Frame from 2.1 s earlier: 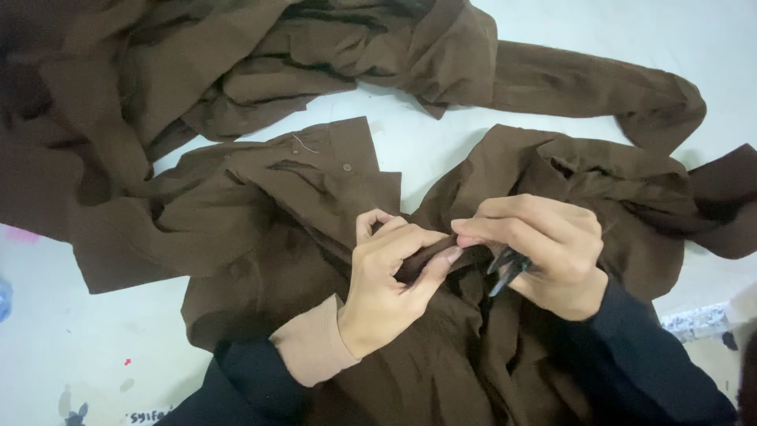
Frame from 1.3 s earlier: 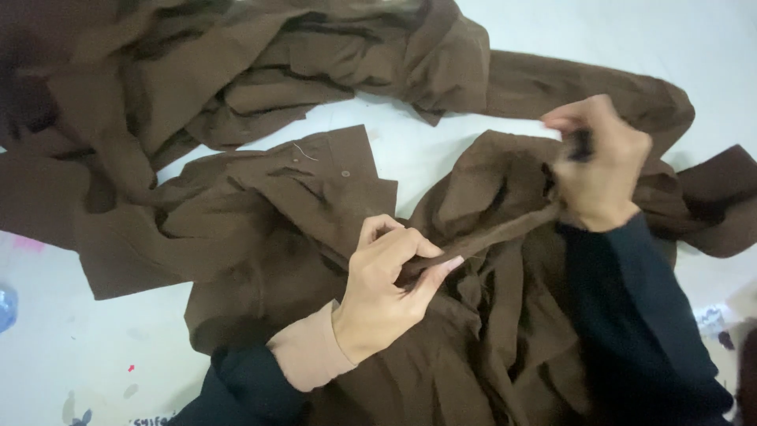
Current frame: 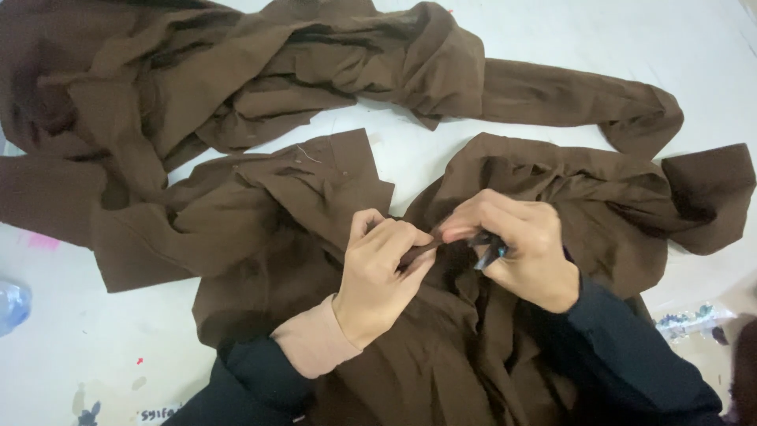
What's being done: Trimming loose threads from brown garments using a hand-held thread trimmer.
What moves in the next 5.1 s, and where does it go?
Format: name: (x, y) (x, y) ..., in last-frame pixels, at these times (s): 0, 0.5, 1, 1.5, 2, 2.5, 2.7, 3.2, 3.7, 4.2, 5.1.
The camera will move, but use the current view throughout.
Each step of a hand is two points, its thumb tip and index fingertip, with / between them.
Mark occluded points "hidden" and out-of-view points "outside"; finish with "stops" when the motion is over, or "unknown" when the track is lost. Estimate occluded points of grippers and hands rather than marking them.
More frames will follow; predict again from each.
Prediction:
black and teal thread trimmer: (492, 250) (450, 201) (483, 239) (523, 283) (570, 337) (534, 288) (559, 286) (615, 379) (562, 342) (431, 400) (439, 396)
brown long-sleeved shirt: (432, 290) (428, 280) (435, 264) (445, 267) (455, 281) (467, 258) (466, 266) (464, 327) (455, 328) (444, 281) (429, 283)
left hand: (427, 236)/(425, 247) (389, 214)/(364, 190) (355, 198)/(342, 154) (365, 321)/(360, 271) outside/(371, 398) outside/(296, 381) (286, 392)/(281, 386) (209, 422)/(221, 391) outside/(213, 416) (394, 425)/(382, 399) outside/(370, 422)
right hand: (452, 218)/(445, 237) (427, 214)/(448, 191) (510, 222)/(524, 209) (509, 270)/(536, 247) (515, 315)/(517, 302) (533, 288)/(527, 281) (563, 280)/(559, 274) (588, 344)/(576, 351) (518, 335)/(517, 337) (391, 418)/(393, 410) (401, 416)/(403, 407)

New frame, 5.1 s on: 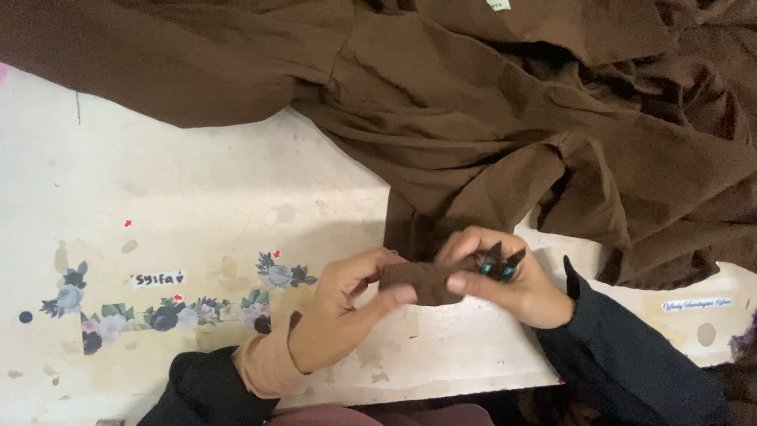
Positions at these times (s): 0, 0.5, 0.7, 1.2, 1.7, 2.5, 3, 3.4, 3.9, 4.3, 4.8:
black and teal thread trimmer: (498, 264) (492, 290) (500, 281) (533, 267) (618, 246) (641, 248) (516, 267) (739, 185) (603, 249) (477, 295) (551, 271)
brown long-sleeved shirt: (509, 124) (510, 128) (516, 132) (522, 134) (548, 127) (526, 147) (524, 150) (520, 133) (514, 156) (514, 167) (498, 169)
left hand: (413, 289)/(413, 286) (331, 253)/(340, 251) (288, 240)/(291, 235) (215, 205)/(241, 191) (363, 257)/(354, 271) (183, 190)/(187, 257) (379, 293)/(376, 322) (279, 292)/(323, 273) (340, 252)/(348, 291) (353, 288)/(321, 314) (191, 261)/(178, 316)
right hand: (449, 282)/(451, 274) (444, 307)/(428, 285) (449, 292)/(448, 287) (478, 267)/(480, 271) (647, 207)/(610, 184) (596, 240)/(611, 275) (504, 236)/(491, 232) (704, 205)/(698, 148) (543, 208)/(539, 194) (422, 322)/(418, 302) (495, 292)/(497, 281)

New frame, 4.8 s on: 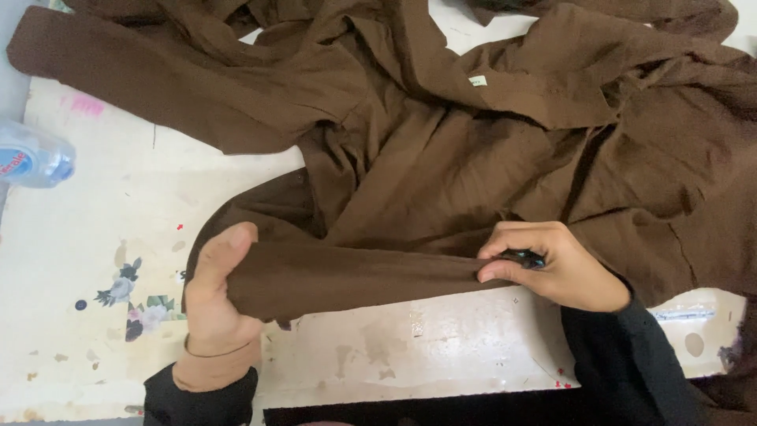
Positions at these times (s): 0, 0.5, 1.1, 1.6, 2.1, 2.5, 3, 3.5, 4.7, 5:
black and teal thread trimmer: (524, 258) (517, 272) (557, 263) (570, 255) (548, 225) (471, 300) (508, 274) (600, 206) (527, 262) (556, 248)
brown long-sleeved shirt: (473, 172) (499, 169) (500, 164) (488, 162) (468, 158) (467, 171) (468, 173) (465, 176) (469, 172) (470, 171)
left hand: (246, 233)/(231, 277) (461, 279)/(464, 264) (288, 200)/(276, 230) (425, 272)/(404, 217) (401, 247)/(409, 254) (432, 278)/(441, 283) (443, 296)/(446, 293) (437, 296)/(428, 301) (438, 292)/(421, 227) (325, 267)/(340, 293)
right hand: (480, 277)/(482, 269) (470, 287)/(473, 279) (508, 262)/(512, 270) (515, 245)/(510, 249) (510, 213)/(509, 207) (442, 273)/(433, 264) (471, 271)/(469, 297) (584, 178)/(570, 189) (484, 269)/(478, 271) (553, 235)/(533, 222)

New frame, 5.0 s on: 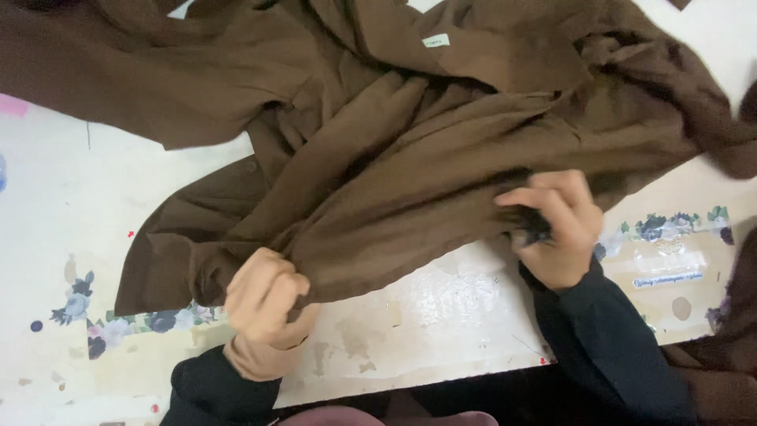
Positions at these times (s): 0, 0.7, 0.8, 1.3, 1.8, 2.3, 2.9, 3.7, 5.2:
black and teal thread trimmer: (531, 225) (553, 229) (548, 232) (637, 207) (690, 200) (631, 192) (575, 160) (513, 252) hidden
brown long-sleeved shirt: (432, 148) (426, 146) (429, 143) (415, 149) (401, 156) (391, 172) (387, 171) (377, 191) hidden
left hand: (277, 269)/(298, 295) (294, 193)/(290, 171) (393, 250)/(376, 197) (398, 282)/(394, 295) (253, 228)/(265, 257) (316, 229)/(272, 251) (320, 248)/(285, 266) (264, 264)/(282, 261) (340, 164)/(338, 126)
right hand: (528, 211)/(505, 198) (516, 236)/(511, 252) (508, 239)/(499, 253) (608, 168)/(612, 155) (614, 214)/(642, 203) (595, 175)/(580, 138) (537, 139)/(562, 90) (506, 263)/(501, 255) unknown

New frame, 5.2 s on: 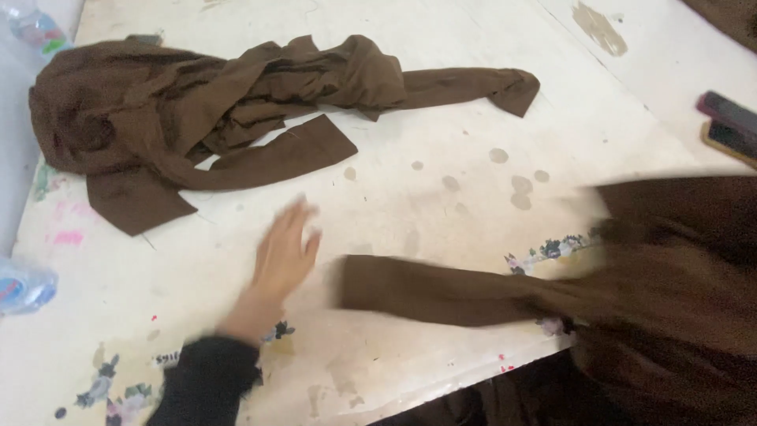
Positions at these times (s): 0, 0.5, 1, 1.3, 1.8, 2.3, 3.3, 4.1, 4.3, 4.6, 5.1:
black and teal thread trimmer: hidden hidden hidden (457, 308) (482, 394) (482, 128) (566, 157) hidden hidden hidden hidden
brown long-sleeved shirt: (278, 83) (230, 112) (252, 153) (358, 274) (434, 275) (356, 174) (360, 200) (375, 201) (364, 199) (379, 139) (417, 161)
left hand: (314, 230)/(311, 207) (380, 259)/(387, 246) (344, 258)/(338, 226) (459, 420)/(473, 406) (386, 376)/(411, 291) (254, 195)/(261, 168) (110, 270)/(108, 251) (360, 387)/(401, 352) (345, 359)/(356, 333) (312, 278)/(288, 256) (414, 318)/(379, 248)

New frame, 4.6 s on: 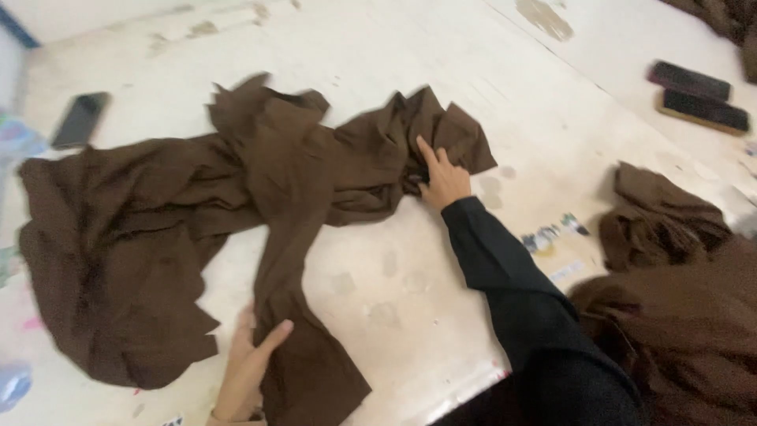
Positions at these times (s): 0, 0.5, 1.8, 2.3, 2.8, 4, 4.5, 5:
black and teal thread trimmer: hidden hidden (368, 308) (358, 294) (344, 306) (396, 269) (381, 287) (403, 275)
brown long-sleeved shirt: (331, 172) (352, 193) (331, 223) stops
left hand: (288, 321)/(262, 301) (396, 343)/(353, 277) (343, 326)/(348, 319) (333, 324)/(340, 310) (337, 327)/(343, 314) (289, 316)/(289, 288) (286, 314)/(304, 292) (321, 320)/(343, 307)
right hand: (424, 181)/(424, 139) (394, 235)/(387, 212) (343, 308)/(337, 306) (347, 303)/(347, 286) (343, 308)/(343, 305) (372, 263)/(363, 259) (345, 317)/(341, 281) (372, 270)/(366, 270)

